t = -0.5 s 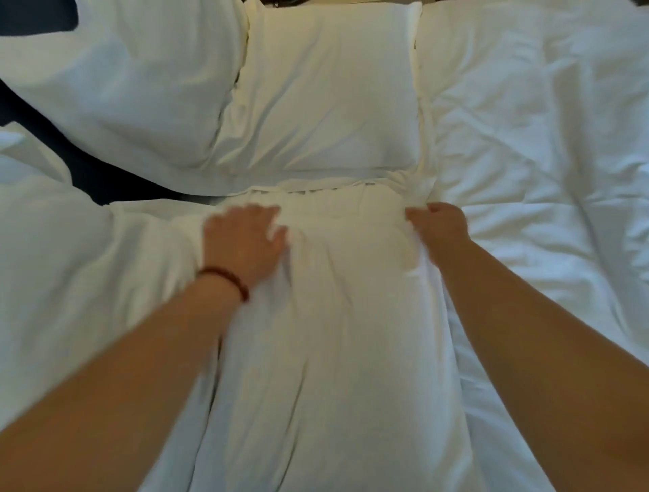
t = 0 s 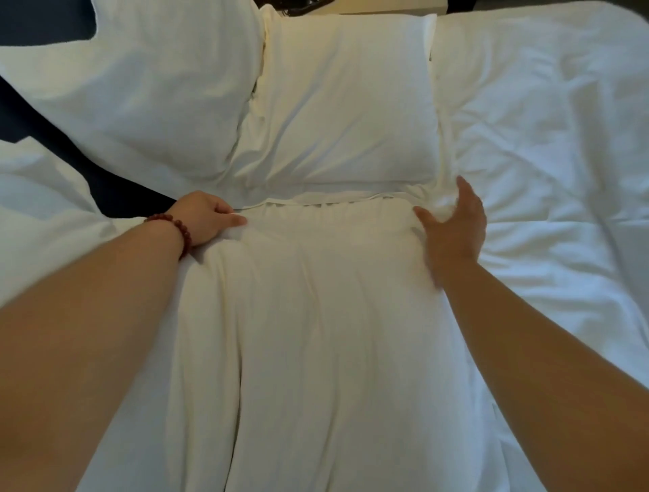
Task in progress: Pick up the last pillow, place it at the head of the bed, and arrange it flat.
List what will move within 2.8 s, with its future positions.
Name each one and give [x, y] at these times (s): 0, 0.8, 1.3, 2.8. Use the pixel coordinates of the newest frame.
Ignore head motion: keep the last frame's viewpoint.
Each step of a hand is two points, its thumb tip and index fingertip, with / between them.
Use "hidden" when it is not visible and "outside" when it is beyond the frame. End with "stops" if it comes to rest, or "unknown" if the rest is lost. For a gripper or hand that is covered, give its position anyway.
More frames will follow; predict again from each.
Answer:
white pillow: [330, 355] [309, 349] [319, 385] [350, 450]
left hand: [247, 220]/[236, 223] [209, 178]/[210, 179] [181, 313]/[161, 268] outside/[253, 442]
right hand: [416, 206]/[455, 180] [297, 208]/[307, 190] [225, 321]/[247, 269] [307, 491]/[313, 431]

